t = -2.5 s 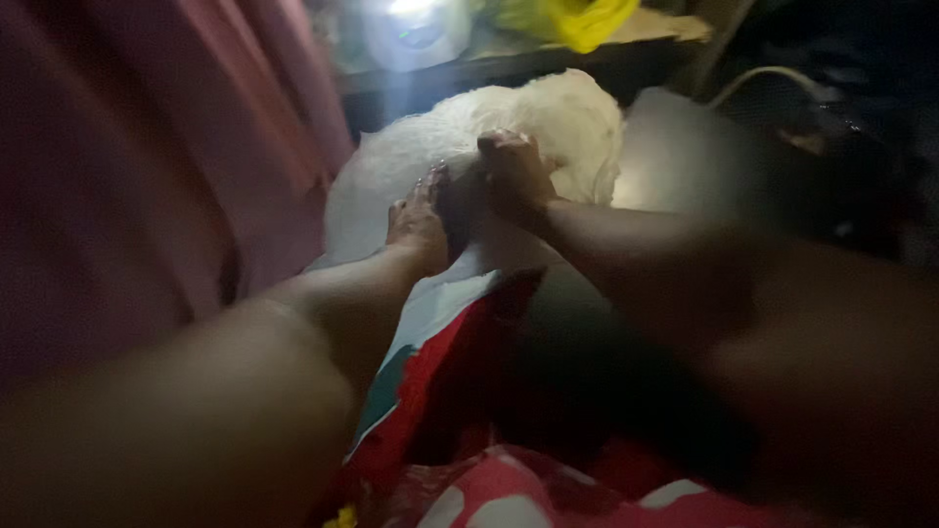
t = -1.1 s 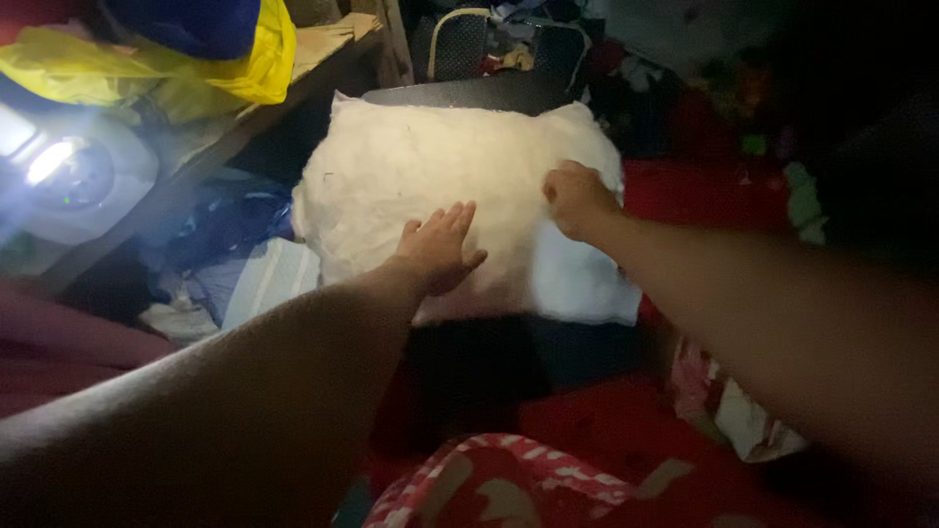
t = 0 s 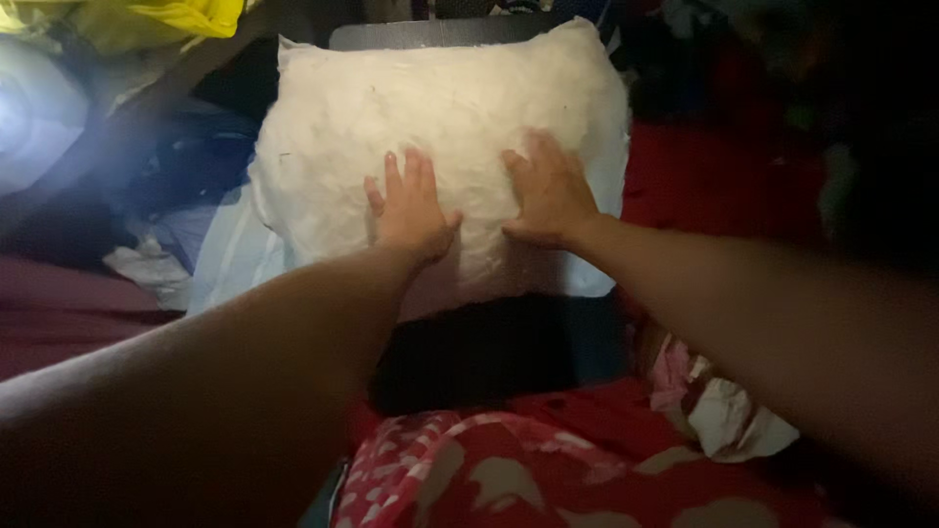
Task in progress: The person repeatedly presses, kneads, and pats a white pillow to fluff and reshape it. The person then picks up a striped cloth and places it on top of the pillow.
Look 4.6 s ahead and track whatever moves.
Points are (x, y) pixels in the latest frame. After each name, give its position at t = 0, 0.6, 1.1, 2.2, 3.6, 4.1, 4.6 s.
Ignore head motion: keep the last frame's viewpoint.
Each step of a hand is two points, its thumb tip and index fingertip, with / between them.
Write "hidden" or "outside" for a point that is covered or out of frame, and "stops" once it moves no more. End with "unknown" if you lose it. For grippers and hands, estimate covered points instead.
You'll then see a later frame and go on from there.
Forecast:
white pillow: (445, 164) (456, 161) (456, 144) (444, 158) (450, 174) (440, 170) (440, 176)
left hand: (459, 214)/(421, 155) (477, 197)/(453, 149) (476, 191)/(455, 146) (412, 183)/(375, 138) (393, 216)/(347, 174) (382, 220)/(341, 121) (388, 234)/(368, 141)
right hand: (506, 226)/(506, 151) (478, 185)/(485, 131) (478, 180)/(484, 130) (414, 182)/(417, 132) (428, 242)/(395, 167) (406, 224)/(392, 158) (382, 266)/(389, 174)

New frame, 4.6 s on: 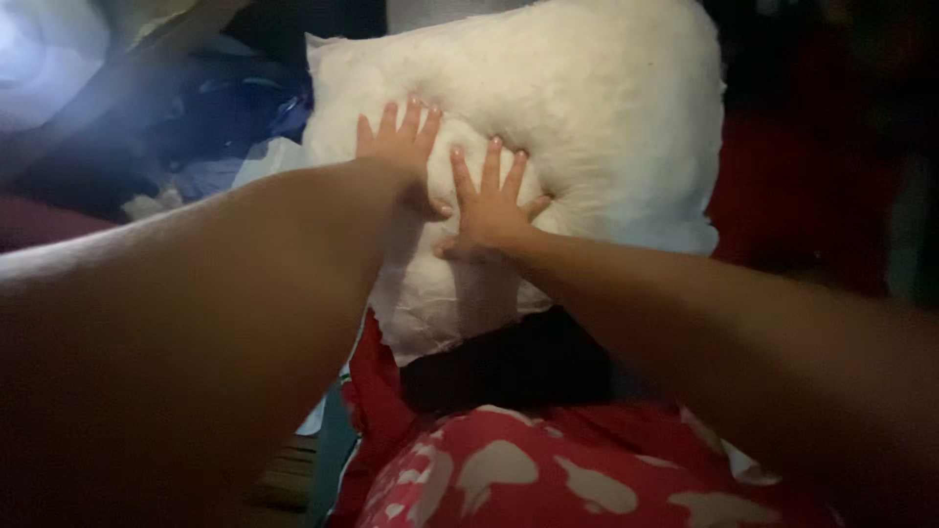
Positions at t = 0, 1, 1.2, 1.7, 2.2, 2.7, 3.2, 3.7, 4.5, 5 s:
white pillow: (514, 158) (514, 141) (507, 150) (507, 139) (516, 140) (519, 158) (521, 141) (536, 137) (537, 141) (544, 146)
left hand: (444, 219)/(433, 107) (461, 197)/(434, 127) (460, 212)/(442, 130) (470, 212)/(439, 155) (461, 239)/(468, 188) (476, 248)/(468, 185) (503, 283)/(499, 251) (510, 220)/(502, 206) (485, 304)/(474, 268) (490, 323)/(486, 295)
right hand: (435, 256)/(454, 150) (477, 176)/(478, 127) (444, 220)/(475, 148) (497, 233)/(466, 164) (506, 204)/(505, 157) (500, 238)/(500, 195) (552, 302)/(542, 303) (566, 270)/(549, 272) (521, 323)/(533, 324) (549, 315)/(524, 285)

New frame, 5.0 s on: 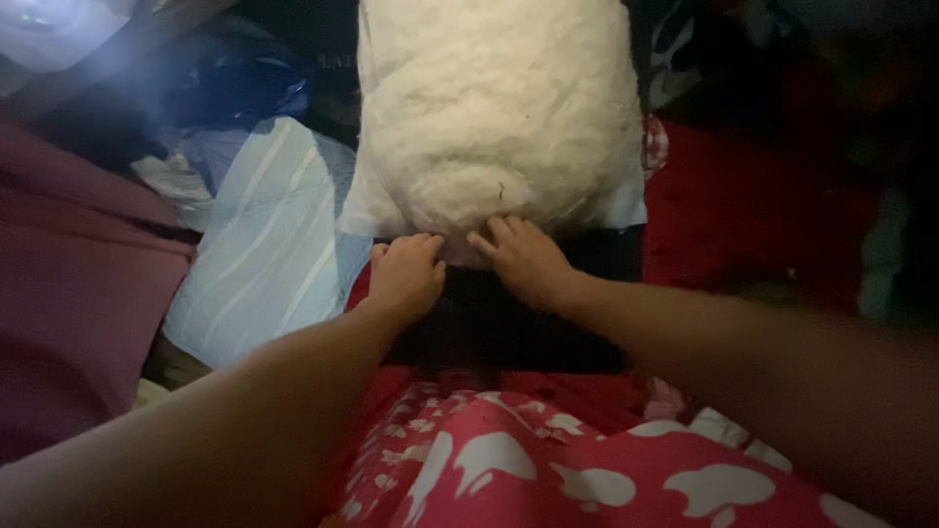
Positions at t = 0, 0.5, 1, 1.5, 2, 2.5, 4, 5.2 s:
white pillow: (499, 106) (498, 85) (497, 85) (488, 145) (495, 124) (501, 129) (491, 186) (473, 177)
left hand: (442, 267)/(442, 243) (460, 270)/(467, 230) (459, 231)/(468, 220) (451, 234)/(447, 236) (463, 236)/(455, 239) (459, 199)/(451, 204) (461, 207)/(459, 201) (471, 249)/(461, 222)
right hand: (497, 264)/(476, 235) (478, 235)/(487, 225) (480, 210)/(481, 217) (466, 230)/(476, 231) (509, 254)/(488, 237) (481, 229)/(486, 229) (469, 263)/(481, 220) (478, 258)/(489, 227)

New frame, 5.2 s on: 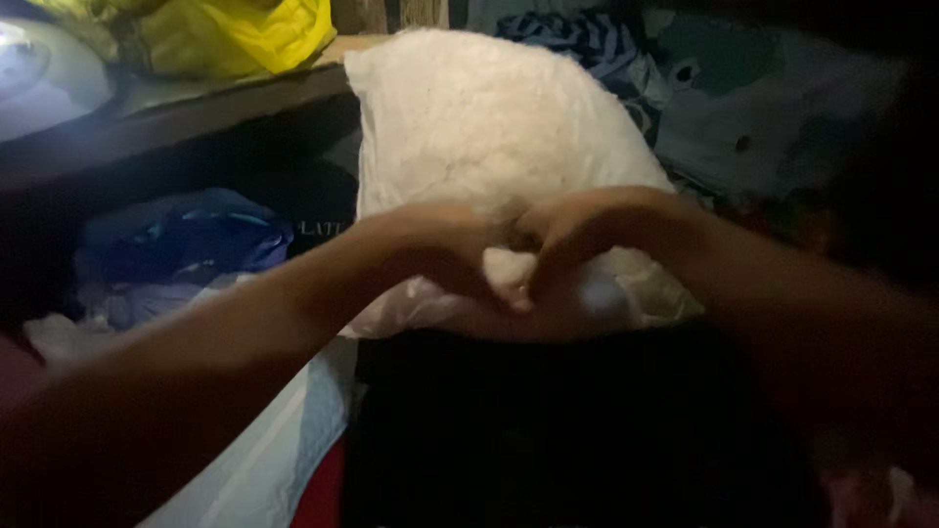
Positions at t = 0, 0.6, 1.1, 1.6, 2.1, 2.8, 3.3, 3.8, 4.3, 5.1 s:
white pillow: (506, 176) (550, 173) (623, 172) (616, 189) (615, 158) (599, 150) (608, 144) (604, 150) (607, 150) (613, 151)
left hand: (511, 291)/(487, 263) (529, 262)/(516, 241) (538, 241)/(520, 224) (572, 237)/(552, 238) (517, 233)/(505, 215) (492, 263)/(481, 254) (529, 235)/(501, 261) (503, 256)/(485, 261) (512, 244)/(480, 246) (575, 226)/(555, 250)
right hand: (524, 298)/(529, 268) (551, 276)/(512, 250) (622, 263)/(607, 259) (664, 303)/(591, 238) (654, 228)/(609, 202) (606, 214)/(586, 199) (608, 205)/(582, 186) (607, 245)/(569, 190) (592, 234)/(564, 180) (609, 270)/(585, 246)

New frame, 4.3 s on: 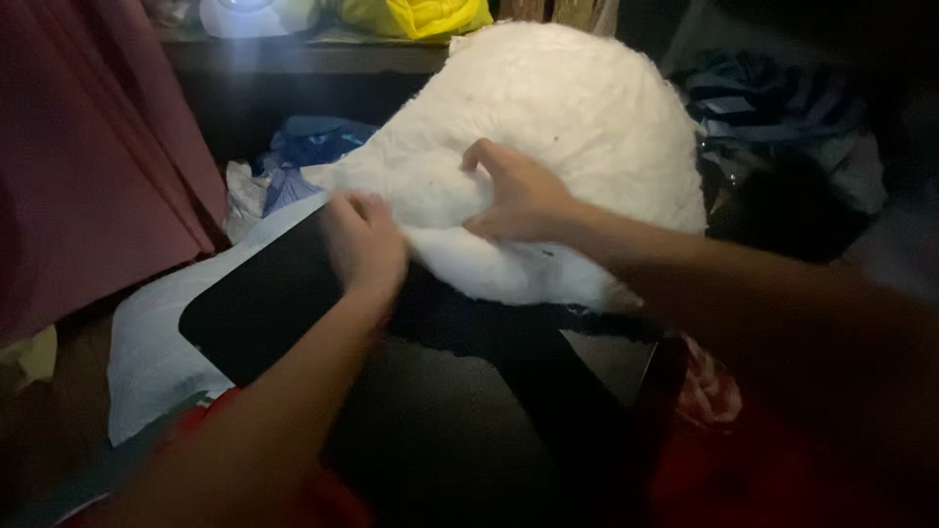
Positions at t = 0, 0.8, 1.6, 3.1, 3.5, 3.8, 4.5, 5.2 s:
white pillow: (536, 161) (533, 162) (538, 166) (519, 197) (520, 201) (509, 191) (500, 190) (483, 182)
left hand: (377, 197)/(370, 194) (447, 212)/(436, 232) (412, 162)/(418, 161) (462, 196)/(461, 148) (450, 197)/(444, 185) (465, 207)/(463, 203) (470, 162)/(445, 113) (452, 183)/(400, 156)
right hand: (470, 232)/(472, 171) (461, 270)/(471, 244) (437, 263)/(473, 232) (467, 187)/(509, 133) (477, 192)/(510, 135) (512, 206)/(514, 163) (487, 155)/(509, 111) (502, 141)/(496, 111)

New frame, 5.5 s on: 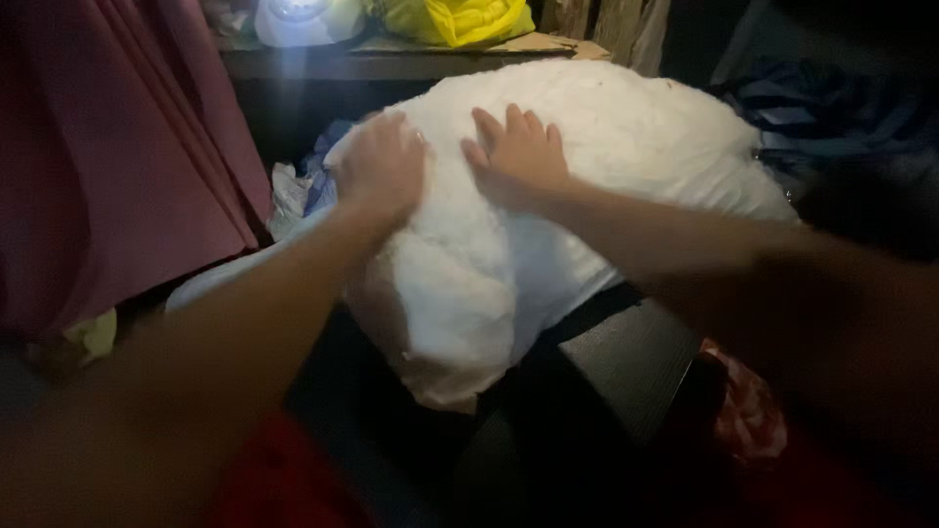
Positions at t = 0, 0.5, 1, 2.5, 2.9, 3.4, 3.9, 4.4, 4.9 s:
white pillow: (536, 205) (530, 197) (552, 209) (526, 202) (524, 200) (528, 191) (540, 208) (522, 228) (529, 218)
left hand: (422, 139)/(399, 122) (396, 226)/(371, 250) (443, 245)/(445, 257) (494, 263)/(483, 242) (509, 240)/(506, 215) (521, 254)/(527, 253) (514, 168)/(502, 170) (470, 197)/(473, 190) (433, 93)/(397, 122)
right hand: (472, 149)/(482, 118) (501, 151)/(496, 122) (511, 325)/(501, 228) (532, 297)/(526, 265) (525, 272)/(537, 259) (501, 376)/(539, 335) (578, 174)/(619, 172) (608, 144)/(616, 172) (607, 120)/(594, 147)

